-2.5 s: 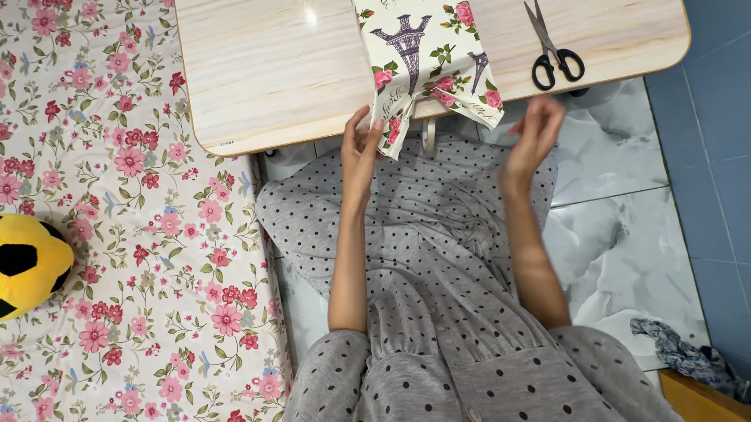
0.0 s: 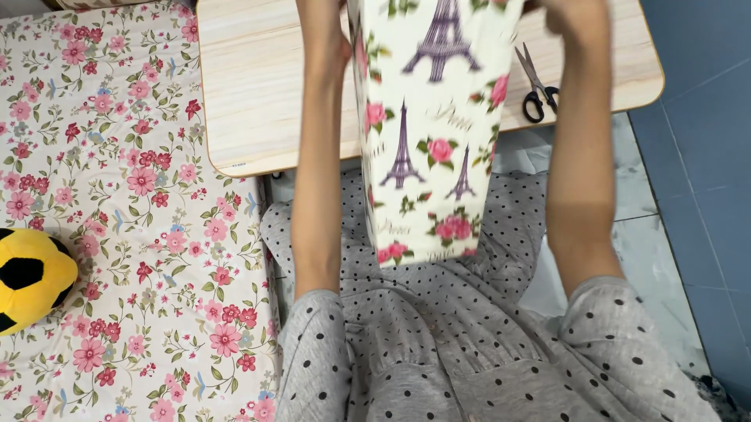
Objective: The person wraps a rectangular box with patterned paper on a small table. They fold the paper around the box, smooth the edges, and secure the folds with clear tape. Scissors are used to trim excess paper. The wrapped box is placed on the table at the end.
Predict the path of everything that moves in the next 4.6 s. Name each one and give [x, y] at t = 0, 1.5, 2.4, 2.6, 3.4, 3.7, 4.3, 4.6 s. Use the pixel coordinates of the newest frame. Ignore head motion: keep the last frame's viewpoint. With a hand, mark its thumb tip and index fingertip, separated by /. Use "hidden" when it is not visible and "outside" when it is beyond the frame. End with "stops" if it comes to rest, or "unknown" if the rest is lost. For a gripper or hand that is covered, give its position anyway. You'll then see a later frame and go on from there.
box wrapped in Eiffel Tower and rose paper: [432, 117] [424, 125] [441, 125] [447, 125] [450, 136] [448, 152] [446, 157] [465, 147]
left hand: outside [351, 20]/[351, 13] [364, 15]/outside [364, 17]/[360, 4] [295, 26]/[378, 16] [322, 24]/[416, 86] [439, 99]/[419, 129] [455, 159]/[465, 80]
right hand: outside [499, 21]/[502, 3] unknown

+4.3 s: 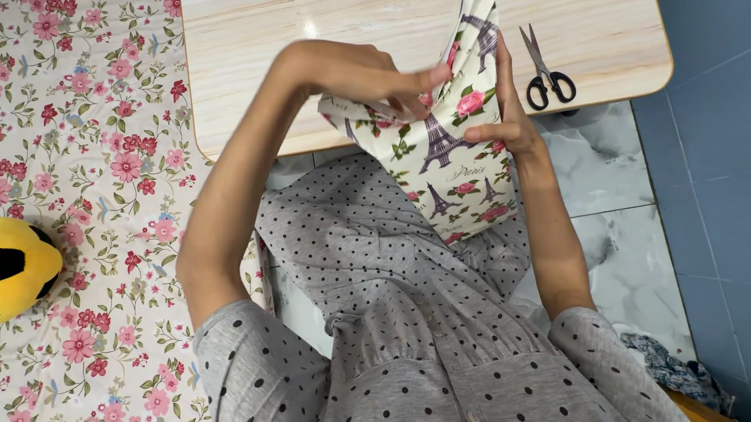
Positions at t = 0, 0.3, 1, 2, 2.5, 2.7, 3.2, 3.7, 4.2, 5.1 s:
box wrapped in Eiffel Tower and rose paper: [446, 147] [466, 135] [461, 131] [432, 135] [430, 134] [424, 133] [427, 136] [443, 154] [456, 141] [463, 121]
left hand: [442, 84]/[419, 116] [456, 149]/[469, 64] [444, 124]/[451, 63] [484, 57]/[474, 45] [476, 43]/[463, 45] [475, 44]/[459, 53] [461, 46]/[457, 35] [355, 74]/[346, 19] [313, 50]/[309, 25] [467, 150]/[448, 108]
right hand: [470, 137]/[497, 34] [499, 106]/[508, 35] [485, 115]/[540, 37] [461, 133]/[517, 68] [454, 133]/[515, 64] [452, 133]/[511, 68] [453, 132]/[508, 69] [476, 134]/[494, 73] [498, 116]/[494, 69] [489, 142]/[537, 59]

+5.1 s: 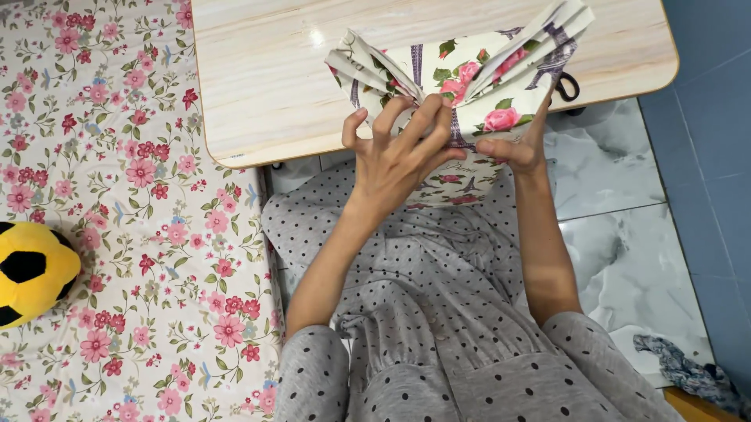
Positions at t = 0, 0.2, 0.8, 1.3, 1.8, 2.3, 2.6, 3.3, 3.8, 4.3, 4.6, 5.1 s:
box wrapped in Eiffel Tower and rose paper: [460, 123] [460, 126] [462, 137] [396, 125] [305, 18] [364, 40] [347, 52] [379, 57] [405, 54] [408, 52] [397, 42] [408, 44]
black-handled scissors: [561, 77] [561, 77] [561, 77] [561, 77] [561, 77] [561, 77] [561, 77] [561, 77] [561, 77] [561, 77] [561, 77] [553, 51]
left hand: [464, 152]/[443, 110] [459, 153]/[444, 115] [433, 210]/[374, 123] [386, 153]/[300, 87] [315, 24]/outside [318, 61]/[289, 21] [299, 43]/[266, 6] [325, 81]/[298, 45] [369, 73]/[354, 75] [360, 81]/[366, 67] [315, 71]/[328, 25] [433, 156]/[420, 140]
right hand: [487, 143]/[534, 58] [482, 144]/[532, 59] [491, 169]/[506, 129] [510, 106]/[502, 69] [433, 138]/[426, 140] [416, 136]/[408, 136] [416, 130]/[410, 136] [416, 104]/[414, 96] [432, 102]/[428, 103] [418, 112]/[416, 125] [444, 139]/[445, 148] [551, 83]/[572, 59]

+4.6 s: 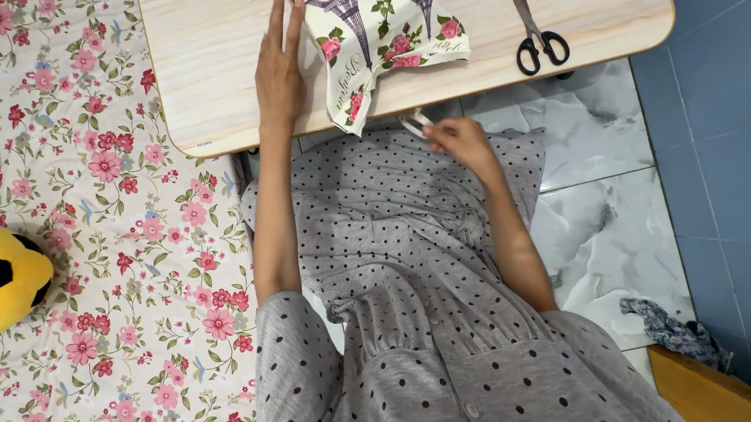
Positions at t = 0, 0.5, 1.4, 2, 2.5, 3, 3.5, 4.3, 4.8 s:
black-handled scissors: [533, 32] [542, 30] [475, 120] [535, 76] [540, 41] stops
roll of clear tape: [417, 125] [421, 125] [428, 161] [420, 166] [409, 138] [413, 147] [413, 154] [404, 131] [408, 136]
left hand: [283, 60]/[292, 7] [418, 145]/[402, 128] [428, 133]/[429, 129] [419, 140]/[422, 138] [403, 118]/[406, 117] [407, 128]/[408, 122] [406, 127]/[401, 119] [401, 142]/[370, 133] [387, 143]/[352, 137]
right hand: [428, 126]/[429, 135] [538, 59]/[559, 32] [495, 132]/[481, 117] [547, 91]/[533, 67] [541, 65]/[562, 46] [409, 120]/[413, 114] [401, 104]/[406, 99] [428, 117]/[423, 114] [430, 118]/[424, 119]

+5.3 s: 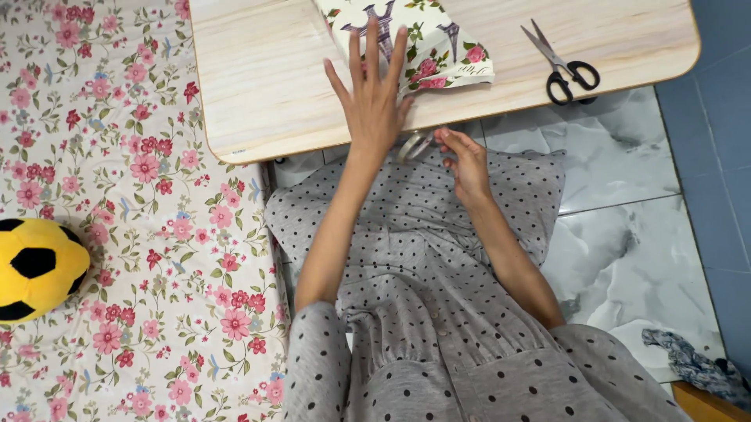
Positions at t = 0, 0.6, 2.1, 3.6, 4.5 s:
box wrapped in Eiffel Tower and rose paper: [399, 26] [369, 8] [403, 29] [446, 23] [448, 24]
left hand: [412, 103]/[399, 36] [390, 77]/[383, 28] [397, 96]/[409, 95] [435, 50]/[438, 21] [434, 52]/[438, 23]
right hand: [446, 133]/[438, 133] [504, 91]/[520, 82] [410, 69]/outside [446, 69]/[437, 69] [449, 59]/[435, 66]

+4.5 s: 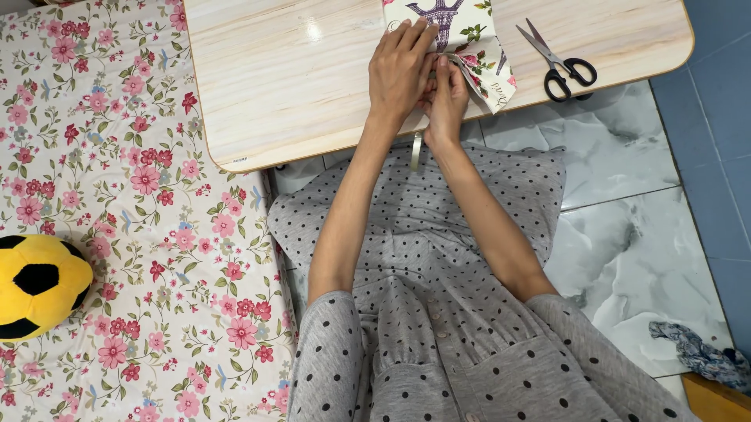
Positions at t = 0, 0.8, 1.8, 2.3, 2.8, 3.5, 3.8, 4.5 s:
box wrapped in Eiffel Tower and rose paper: [442, 26] [427, 8] [422, 22] [423, 22] [422, 9] [416, 19] stops
left hand: [429, 53]/[432, 25] [426, 57]/[424, 30] [348, 56]/[346, 41] [378, 90]/[370, 86] [369, 97]/[366, 96] [379, 75]/[375, 54] [421, 43]/[443, 23] [424, 40]/[441, 21]
right hand: [445, 60]/[431, 67] [437, 59]/[423, 77] [442, 125]/[432, 127] [420, 80]/[419, 49] [411, 61]/[414, 24] [498, 87]/[502, 79] [484, 87]/[492, 82] [458, 105]/[468, 96]

